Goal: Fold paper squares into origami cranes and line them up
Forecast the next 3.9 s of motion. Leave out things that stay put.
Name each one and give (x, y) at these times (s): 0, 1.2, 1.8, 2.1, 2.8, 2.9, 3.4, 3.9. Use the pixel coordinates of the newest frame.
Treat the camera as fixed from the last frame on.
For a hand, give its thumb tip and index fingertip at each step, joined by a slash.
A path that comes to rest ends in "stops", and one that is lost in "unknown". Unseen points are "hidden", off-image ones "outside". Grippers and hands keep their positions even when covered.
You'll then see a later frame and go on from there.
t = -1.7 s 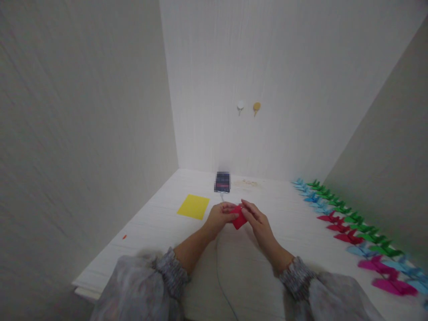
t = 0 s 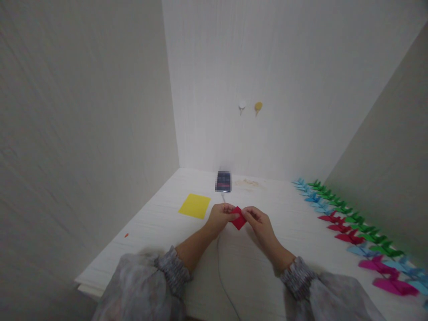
red folded origami paper: (238, 218) (227, 211) (242, 220) (244, 219) (246, 221) (247, 222) (247, 221) (240, 210)
left hand: (241, 216)/(238, 212) (226, 201)/(225, 205) (241, 213)/(239, 214) (242, 218)/(241, 214) (240, 217)/(244, 213) (241, 218)/(244, 213) (242, 222)/(244, 214) (240, 214)/(237, 209)
right hand: (244, 212)/(242, 216) (247, 212)/(248, 217) (244, 212)/(244, 217) (246, 211)/(246, 217) (246, 214)/(246, 217) (246, 214)/(246, 217) (246, 214)/(245, 218) (244, 217)/(242, 204)

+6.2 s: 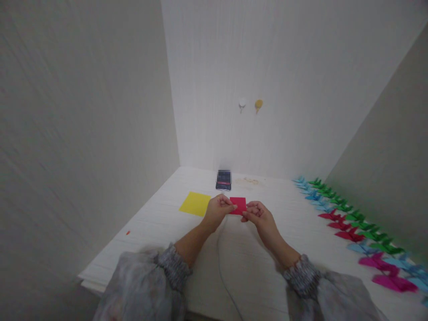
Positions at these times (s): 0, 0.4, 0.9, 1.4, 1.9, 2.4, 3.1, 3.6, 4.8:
red folded origami paper: (239, 205) (242, 209) (242, 212) (241, 213) (236, 206) (244, 210) (240, 215) (241, 219) (240, 215)
left hand: (237, 206)/(231, 205) (240, 210)/(232, 205) (240, 211)/(234, 205) (239, 213)/(238, 208) (235, 208)/(234, 205) (239, 207)/(242, 207) (237, 211)/(238, 206) (240, 212)/(238, 211) (239, 209)/(237, 204)

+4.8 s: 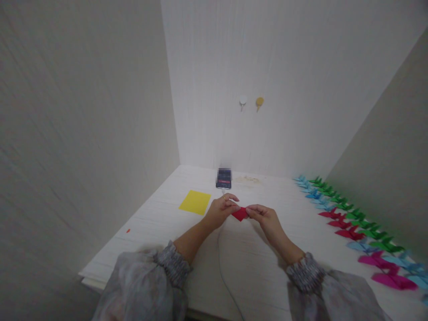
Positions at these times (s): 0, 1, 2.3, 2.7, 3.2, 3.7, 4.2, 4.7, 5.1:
red folded origami paper: (240, 213) (239, 218) (239, 222) (238, 221) (239, 220) (238, 220) (241, 216) stops
left hand: (239, 207)/(238, 202) (242, 212)/(242, 214) (243, 215)/(244, 214) (243, 214)/(243, 214) (242, 214)/(242, 215) (241, 213)/(241, 215) (241, 211)/(240, 209) (240, 208)/(238, 209) (238, 204)/(239, 208)

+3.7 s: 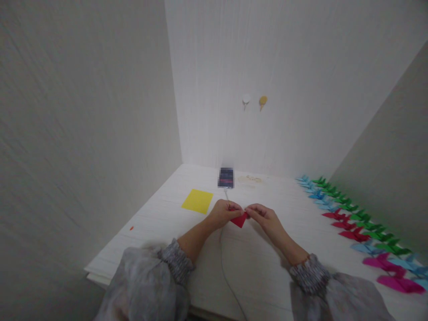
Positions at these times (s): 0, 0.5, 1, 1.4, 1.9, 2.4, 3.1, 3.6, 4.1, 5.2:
red folded origami paper: (240, 219) (243, 215) (243, 215) (242, 213) (242, 219) (245, 223) (246, 211) (246, 209) stops
left hand: (244, 213)/(243, 214) (243, 210)/(242, 208) (242, 208)/(240, 208) (241, 204)/(241, 207) (245, 212)/(246, 215) (246, 217)/(244, 216) (240, 203)/(238, 203) (240, 203)/(237, 202) (242, 203)/(239, 202) (243, 205)/(238, 196)
right hand: (248, 210)/(246, 214) (251, 210)/(250, 213) (251, 210)/(250, 213) (252, 209)/(250, 213) (248, 212)/(247, 216) (248, 211)/(247, 213) (250, 209)/(249, 202) (251, 209)/(251, 205) (248, 212)/(249, 209) (251, 210)/(246, 201)

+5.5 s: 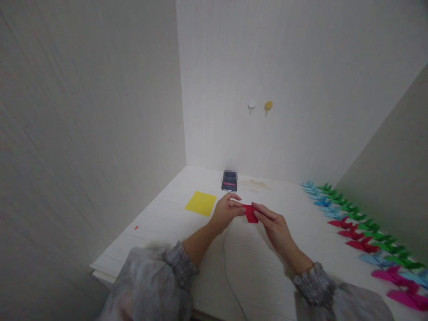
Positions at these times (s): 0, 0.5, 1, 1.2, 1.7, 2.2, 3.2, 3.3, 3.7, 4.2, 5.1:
left hand: (247, 210)/(240, 200) (249, 213)/(243, 203) (248, 214)/(245, 209) (247, 212)/(244, 209) (244, 206)/(242, 202) (248, 214)/(242, 202) (246, 212)/(239, 200) (247, 214)/(241, 201) (246, 212)/(242, 202) stops
right hand: (255, 213)/(253, 204) (250, 218)/(249, 205) (250, 221)/(248, 207) (250, 221)/(247, 207) (249, 222)/(248, 207) (249, 221)/(248, 207) (253, 216)/(254, 210) (251, 218)/(252, 212) stops

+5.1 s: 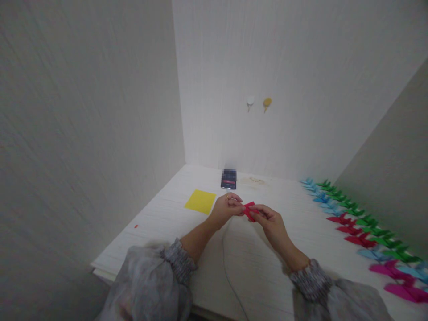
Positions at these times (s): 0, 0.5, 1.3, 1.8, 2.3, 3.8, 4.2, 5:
right hand: (252, 212)/(249, 209) (251, 212)/(250, 206) (253, 211)/(257, 206) (251, 214)/(254, 206) (255, 210)/(256, 201) (252, 218)/(247, 209) (257, 218)/(248, 209) (255, 216)/(250, 216)

